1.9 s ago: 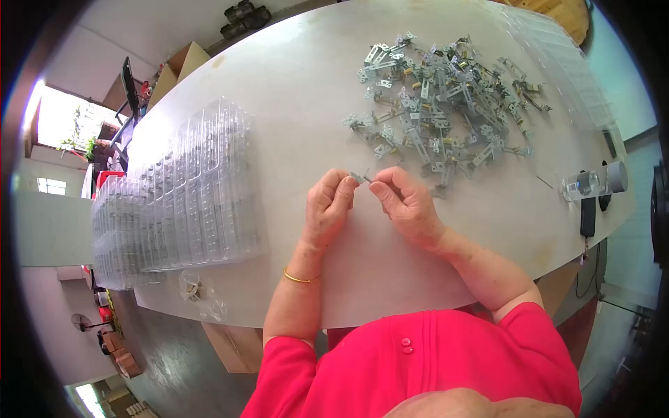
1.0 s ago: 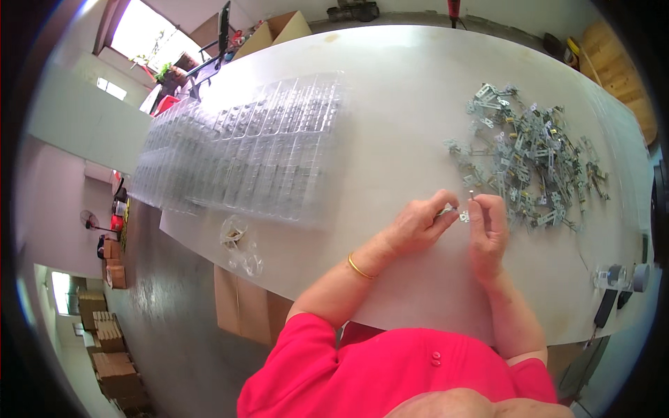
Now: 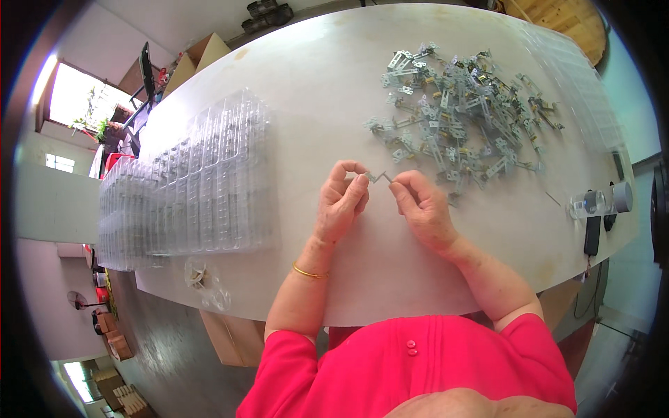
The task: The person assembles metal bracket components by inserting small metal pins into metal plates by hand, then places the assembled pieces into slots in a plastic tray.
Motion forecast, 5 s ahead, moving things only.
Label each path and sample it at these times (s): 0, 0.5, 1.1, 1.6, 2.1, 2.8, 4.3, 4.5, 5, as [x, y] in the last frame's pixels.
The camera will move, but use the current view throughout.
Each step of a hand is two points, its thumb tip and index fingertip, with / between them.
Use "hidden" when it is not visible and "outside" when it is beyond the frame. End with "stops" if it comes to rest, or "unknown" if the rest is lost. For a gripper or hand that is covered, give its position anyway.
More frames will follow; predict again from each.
thin metal pin: [388, 178] [382, 177] [386, 177] [400, 169] [387, 177] [387, 187] hidden [411, 162] [399, 169]
slotted metal bracket: [373, 178] [390, 193] [380, 187] [394, 188] [378, 171] [378, 181] [402, 176] [382, 154] [174, 200]
left hand: [364, 175]/[365, 173] [381, 194]/[371, 187] [382, 191]/[371, 183] [380, 196]/[387, 174] [374, 183]/[372, 154] [384, 190]/[377, 153] [394, 185]/[388, 177] [371, 176]/[366, 167] [174, 211]/[172, 210]
right hand: [394, 187]/[396, 190] [402, 183]/[392, 181] [396, 183]/[392, 182] [409, 170]/[405, 169] [398, 185]/[400, 180] [395, 189]/[400, 188] [426, 161]/[423, 157] [418, 171]/[413, 167] [404, 173]/[402, 174]

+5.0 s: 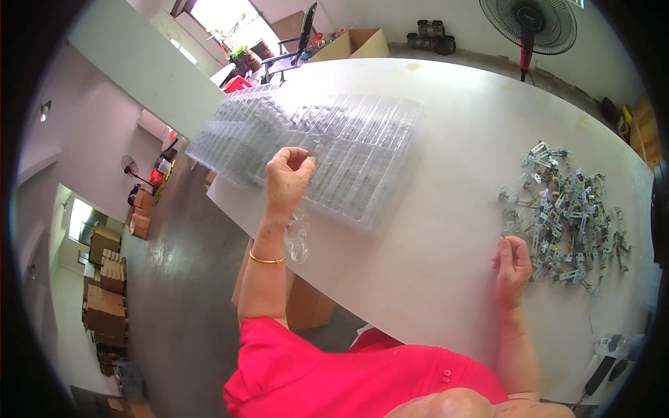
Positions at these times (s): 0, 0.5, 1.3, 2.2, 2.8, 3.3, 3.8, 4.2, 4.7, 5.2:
thin metal pin: [502, 236] [500, 238] [491, 240] [428, 277] [428, 277] [430, 279] [430, 279] [428, 285] [454, 266] [497, 238]
slotted metal bracket: hidden hidden hidden [499, 220] [482, 209] [473, 221] [483, 215] [445, 231] [458, 241] [476, 208]
slotted metal bracket: hidden hidden hidden [520, 240] [514, 230] [504, 238] [503, 227] stops
left hand: [311, 157]/[308, 154] [308, 163]/[304, 162] [316, 159]/[310, 157] [494, 228]/[496, 218] [466, 192]/[465, 193] [455, 203]/[454, 205] [466, 203]/[467, 204] [426, 216]/[425, 218] [451, 239]/[453, 226] [470, 209]/[470, 218]
right hand: [504, 242]/[502, 242] [502, 244]/[501, 243] [493, 246]/[493, 248] [438, 285]/[440, 284] [438, 286]/[441, 285] [439, 286]/[444, 286] [441, 285]/[444, 285] [437, 292]/[443, 293] [456, 278]/[459, 274] [496, 247]/[492, 247]

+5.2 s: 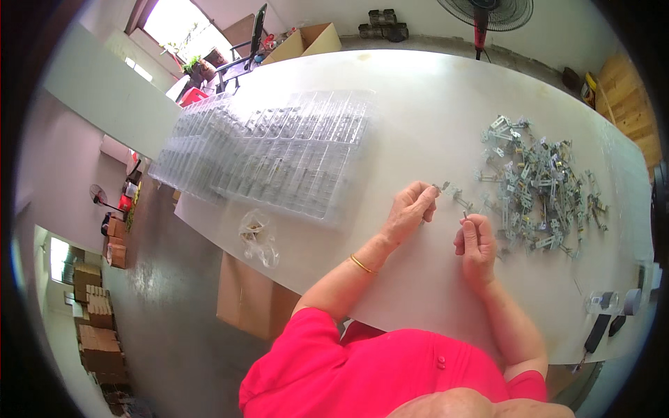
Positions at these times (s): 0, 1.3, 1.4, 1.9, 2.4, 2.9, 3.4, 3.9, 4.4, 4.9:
thin metal pin: [465, 215] [431, 191] [431, 191] [430, 192] [431, 195] [432, 195] [432, 196] [436, 192] [430, 194] [429, 193]
slotted metal bracket: [440, 188] [419, 189] [419, 189] [417, 189] [418, 188] [424, 193] [424, 199] [415, 186] [419, 190] [423, 197]
left hand: [434, 190]/[436, 199] [413, 188]/[416, 195] [413, 188]/[415, 195] [412, 188]/[412, 195] [411, 189]/[406, 193] [417, 195]/[413, 195] [425, 203]/[419, 202] [405, 184]/[411, 193] [409, 187]/[414, 196] [415, 195]/[416, 200]
right hand: [466, 223]/[462, 224] [437, 201]/[435, 197] stops

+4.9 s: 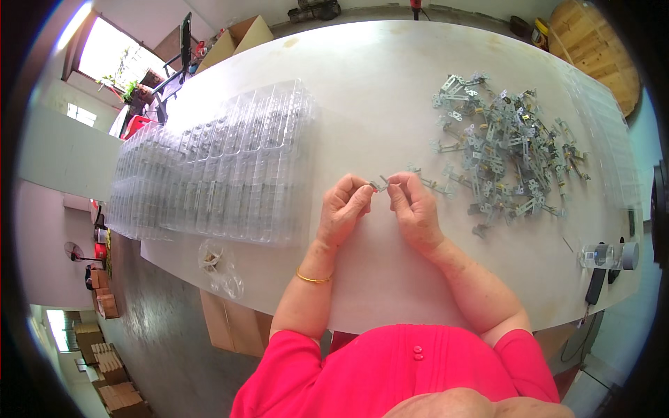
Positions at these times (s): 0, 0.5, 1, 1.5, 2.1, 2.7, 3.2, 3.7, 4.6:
thin metal pin: [384, 180] [382, 175] [396, 180] [394, 192] [382, 196] [392, 179] [387, 185] [381, 186] [381, 191]
slotted metal bracket: [377, 187] [385, 190] [393, 198] [385, 192] [371, 200] [375, 180] [360, 184] [372, 182] [372, 191]
left hand: [368, 187]/[371, 192] [372, 187]/[373, 194] [383, 202]/[384, 208] [377, 189]/[378, 200] [369, 187]/[379, 201] [366, 183]/[374, 163] [353, 176]/[364, 166] [367, 184]/[371, 178] [379, 195]/[375, 186]
right hand: [391, 189]/[391, 186] [395, 189]/[383, 183] [397, 187]/[392, 188] [403, 187]/[400, 188] [389, 200]/[389, 197] [405, 178]/[399, 177] [388, 189]/[387, 185] [387, 193]/[385, 190] [387, 197]/[387, 192]

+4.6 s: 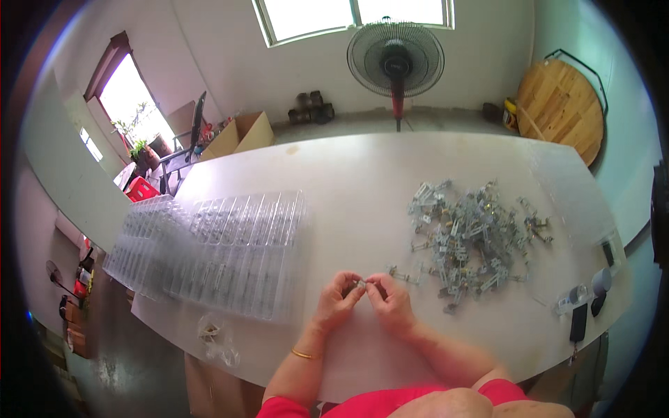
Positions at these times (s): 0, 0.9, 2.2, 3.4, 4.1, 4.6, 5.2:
thin metal pin: [365, 283] [370, 271] [377, 272] [385, 260] [366, 277] [365, 282] [372, 277]
slotted metal bracket: [358, 284] [360, 271] [377, 293] [368, 265] [362, 266] [366, 267] [360, 262]
left hand: [363, 287]/[359, 280] [350, 275]/[353, 273] [376, 297]/[372, 289] [361, 280]/[364, 262] [364, 285]/[355, 257] [367, 286]/[357, 257] [362, 276]/[357, 258]
right hand: [369, 288]/[369, 284] [374, 278]/[375, 278] [378, 278]/[376, 280] [387, 266]/[387, 264] [374, 283]/[373, 278] [372, 285]/[372, 282] [377, 282]/[378, 281]

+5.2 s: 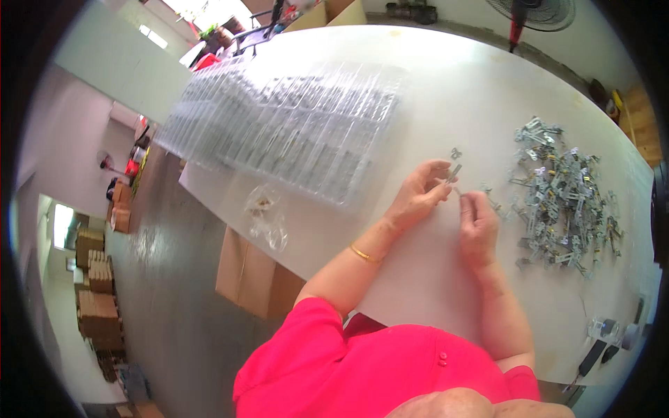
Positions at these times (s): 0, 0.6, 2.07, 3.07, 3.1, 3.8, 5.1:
thin metal pin: [459, 192] [472, 187] [461, 181] [445, 191] [439, 192] hidden [490, 200]
slotted metal bracket: [453, 170] [462, 199] [325, 68] hidden hidden hidden hidden
slotted metal bracket: [493, 204] [493, 204] [493, 204] [493, 204] [493, 204] [493, 204] [472, 186]
left hand: [450, 187]/[450, 165] [451, 203]/[457, 196] [319, 80]/[317, 80] [313, 87]/[306, 89] [310, 87]/[303, 88] [488, 200]/[495, 194] [470, 197]/[467, 185]
right hand: [462, 200]/[463, 200] [475, 193]/[471, 187] [463, 189]/[462, 187] [450, 199]/[449, 198] [445, 199]/[445, 199] [413, 234]/[410, 233] [491, 210]/[487, 208]

